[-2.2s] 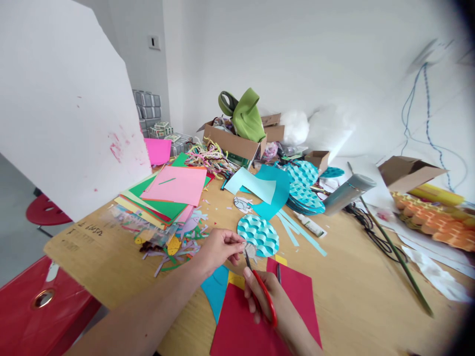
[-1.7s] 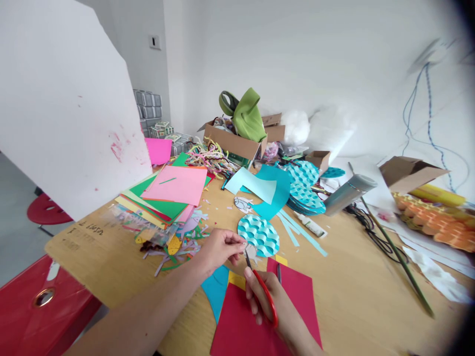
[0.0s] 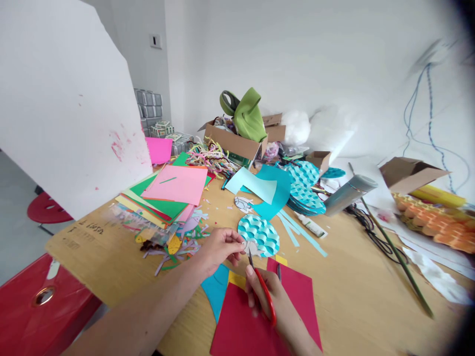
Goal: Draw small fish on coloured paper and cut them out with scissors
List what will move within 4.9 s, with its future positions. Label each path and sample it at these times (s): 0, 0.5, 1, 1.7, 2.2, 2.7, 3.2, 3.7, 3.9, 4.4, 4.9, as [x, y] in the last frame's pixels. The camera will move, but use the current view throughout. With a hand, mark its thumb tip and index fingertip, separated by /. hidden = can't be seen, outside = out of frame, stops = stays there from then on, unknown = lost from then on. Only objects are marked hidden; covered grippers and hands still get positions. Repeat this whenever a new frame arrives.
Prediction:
red-handled scissors: [259, 281] [260, 281] [261, 281] [262, 282] [283, 273] stops
small white paper fish cutout: [251, 247] [251, 247] [251, 246] [247, 240] [256, 250] [256, 256] [255, 258] [256, 262] stops
left hand: [249, 247]/[243, 245] [250, 247]/[244, 245] [250, 248]/[243, 246] [247, 239]/[239, 237] [256, 251]/[247, 248] [259, 263]/[253, 257] [263, 268]/[254, 267] [266, 273]/[256, 271] [267, 274]/[258, 274] [264, 275]/[256, 276] [262, 274]/[255, 276]
right hand: [244, 263]/[246, 292] [246, 263]/[246, 291] [246, 261]/[249, 291] [246, 265]/[250, 293] [262, 260]/[266, 262] [262, 260]/[267, 264] [261, 263]/[267, 264] [262, 268]/[264, 265] [264, 271]/[264, 270] [263, 271]/[260, 273] [263, 271]/[263, 269]

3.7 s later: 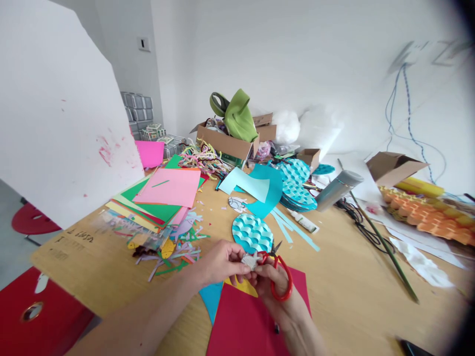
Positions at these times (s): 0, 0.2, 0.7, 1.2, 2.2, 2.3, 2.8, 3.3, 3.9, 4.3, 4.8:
red-handled scissors: [275, 266] [276, 265] [275, 266] [276, 267] [276, 270] [276, 269] [275, 271] [254, 332] [274, 269] stops
small white paper fish cutout: [249, 261] [250, 262] [249, 264] [249, 264] [248, 262] [248, 262] [245, 259] [239, 247] [244, 252] [246, 255] [246, 259]
left hand: [258, 271]/[250, 270] [259, 272]/[252, 273] [256, 273]/[250, 275] [255, 273]/[248, 275] [251, 270]/[245, 271] [250, 271]/[245, 271] [244, 262]/[239, 263] [241, 254]/[234, 255] [247, 259]/[239, 259] [249, 264]/[241, 263] [250, 268]/[241, 267]
right hand: [255, 267]/[257, 263] [257, 270]/[257, 268] [255, 269]/[252, 271] [256, 269]/[256, 268] [256, 269]/[256, 268] [256, 269]/[256, 268] [258, 268]/[258, 269] outside/[240, 355] [253, 262]/[258, 264] stops

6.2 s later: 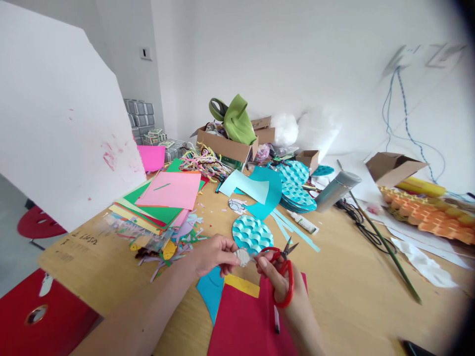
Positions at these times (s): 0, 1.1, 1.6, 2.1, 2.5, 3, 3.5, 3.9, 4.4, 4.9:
red-handled scissors: [281, 266] [277, 269] [274, 268] [272, 267] [270, 268] [269, 269] [272, 267] [274, 266] stops
small white paper fish cutout: [243, 257] [249, 251] [249, 251] [242, 258] [244, 268] [241, 260] [243, 255] stops
left hand: [243, 264]/[238, 262] [246, 254]/[240, 258] [248, 260]/[253, 244] [246, 253]/[239, 253] [249, 265]/[243, 262] [244, 253]/[240, 255] [244, 247]/[240, 254] [247, 250]/[246, 250] [243, 249]/[243, 240] [244, 241]/[245, 239]
right hand: [261, 258]/[264, 263] [254, 260]/[263, 264] [254, 259]/[259, 271] [252, 258]/[253, 267] [250, 262]/[254, 265] [248, 263]/[252, 267] [252, 256]/[252, 266] [252, 261]/[257, 259] [254, 257]/[258, 260] [256, 257]/[260, 261]

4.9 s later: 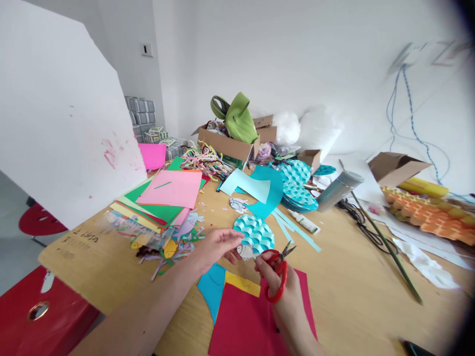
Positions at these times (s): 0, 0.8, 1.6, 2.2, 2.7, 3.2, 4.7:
red-handled scissors: [278, 265] [285, 264] [277, 264] [291, 265] [297, 260] [319, 271] hidden
small white paper fish cutout: [246, 252] [243, 249] [247, 255] [235, 236] [233, 234] [234, 233] [238, 240]
left hand: [245, 241]/[246, 239] [242, 249]/[243, 243] [247, 253]/[242, 246] [234, 237]/[229, 231] [233, 233]/[227, 228] [234, 234]/[228, 228] [237, 242]/[233, 232]
right hand: [257, 256]/[261, 261] [265, 252]/[267, 258] [258, 255]/[263, 260] [272, 251]/[270, 261] [282, 241]/[286, 258] [317, 270]/[322, 278] [306, 255]/[307, 258]

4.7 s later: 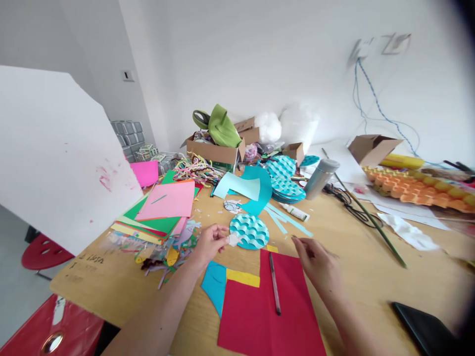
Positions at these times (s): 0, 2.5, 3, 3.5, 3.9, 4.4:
small white paper fish cutout: [233, 239] [227, 229] [226, 231] [220, 227] [226, 207] [229, 205]
left hand: [232, 241]/[229, 232] [225, 232]/[221, 226] [228, 233]/[223, 226] [222, 228]/[218, 222] [214, 221]/[206, 215] [212, 221]/[205, 216]

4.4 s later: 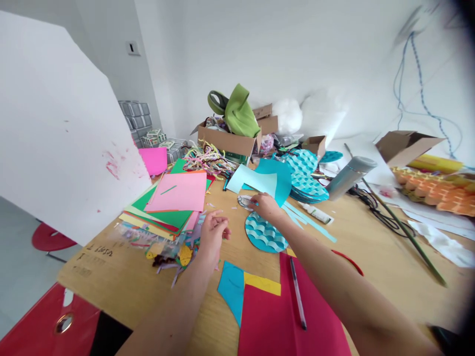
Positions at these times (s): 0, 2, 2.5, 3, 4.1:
grey pen: [298, 292] [347, 278] [345, 278] [353, 282] [365, 277]
right hand: [250, 204]/[250, 203] [344, 275]/[342, 290] [343, 274]/[341, 289] [349, 276]/[348, 290] [357, 277]/[361, 277]

